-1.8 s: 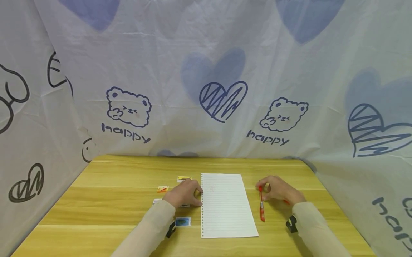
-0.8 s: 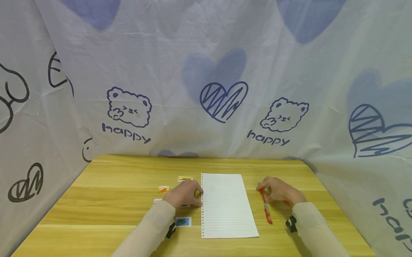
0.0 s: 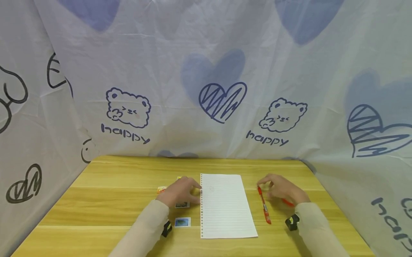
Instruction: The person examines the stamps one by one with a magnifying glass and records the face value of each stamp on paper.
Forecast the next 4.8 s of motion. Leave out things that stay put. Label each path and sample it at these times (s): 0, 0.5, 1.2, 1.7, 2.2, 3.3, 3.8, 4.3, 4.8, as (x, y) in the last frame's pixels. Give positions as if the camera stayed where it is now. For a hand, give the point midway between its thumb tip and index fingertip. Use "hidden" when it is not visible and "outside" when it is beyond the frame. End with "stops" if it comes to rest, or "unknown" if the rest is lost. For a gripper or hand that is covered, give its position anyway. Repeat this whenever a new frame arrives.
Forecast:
orange magnifying glass: (290, 204) (290, 204) (290, 204) (290, 204) (298, 204) stops
left hand: (200, 192) (190, 193) (181, 196) (178, 199) stops
right hand: (258, 187) (263, 183) (281, 189) (292, 194) (296, 197) (298, 200) stops

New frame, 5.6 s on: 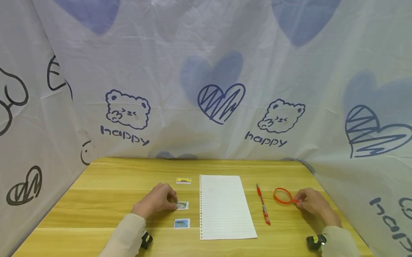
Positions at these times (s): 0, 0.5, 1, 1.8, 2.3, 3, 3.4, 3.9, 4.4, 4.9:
orange magnifying glass: (292, 200) (284, 196) (272, 192) (258, 191) (249, 191) (235, 192) (228, 193) (219, 195) (212, 196) (207, 197)
right hand: (291, 199) (284, 196) (273, 192) (259, 191) (251, 190) (238, 189) (231, 191) (222, 192) (215, 193) (211, 194)

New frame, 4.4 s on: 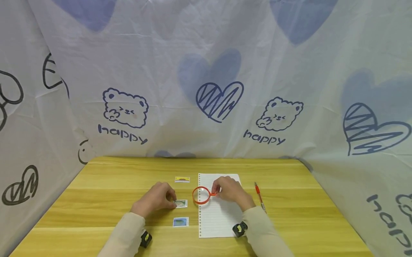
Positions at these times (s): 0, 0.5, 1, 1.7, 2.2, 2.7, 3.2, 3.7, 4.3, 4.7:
orange magnifying glass: (210, 194) (206, 196) (202, 198) (198, 198) (197, 199) (196, 200) (196, 200) (196, 200) (199, 197) (212, 193)
right hand: (214, 192) (209, 193) (206, 194) (203, 195) (201, 196) (201, 196) (200, 197) (200, 197) (204, 194) (215, 190)

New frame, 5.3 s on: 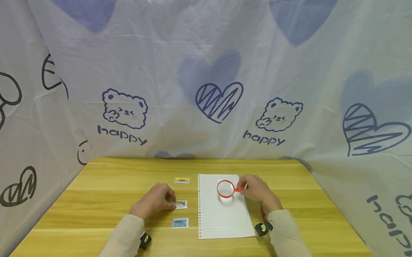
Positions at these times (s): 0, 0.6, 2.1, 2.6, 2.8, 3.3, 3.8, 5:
orange magnifying glass: (234, 190) (255, 191) (280, 196) (283, 197) (284, 197) (286, 199) stops
right hand: (237, 188) (256, 190) (280, 194) (284, 196) (285, 196) (287, 197) stops

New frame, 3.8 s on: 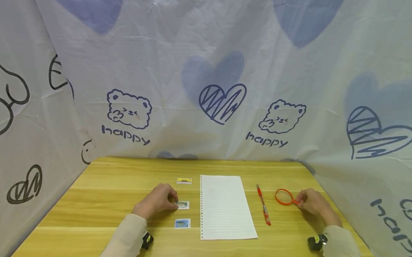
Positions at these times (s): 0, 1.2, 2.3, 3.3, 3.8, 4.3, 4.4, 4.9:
red pen: (263, 205) (263, 205) (263, 205) (264, 205) (264, 205) (259, 204) (257, 204) (251, 191)
left hand: (179, 201) (178, 201) (197, 193) (201, 197) stops
right hand: (291, 200) (292, 200) (260, 187) (257, 190) (257, 191) (255, 190) (255, 189) (251, 187)

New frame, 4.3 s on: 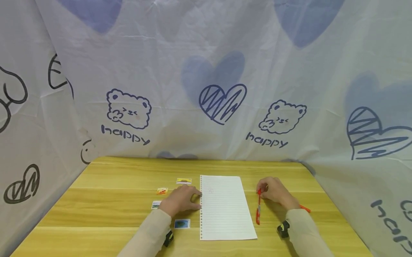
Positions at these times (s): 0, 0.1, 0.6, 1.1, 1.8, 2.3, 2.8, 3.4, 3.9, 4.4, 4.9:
red pen: (259, 205) (257, 204) (250, 192) (248, 174) (243, 171) (238, 175) (234, 176) (235, 180) stops
right hand: (255, 190) (255, 190) (251, 187) (246, 181) (236, 181) (227, 182) (223, 181) (223, 183) stops

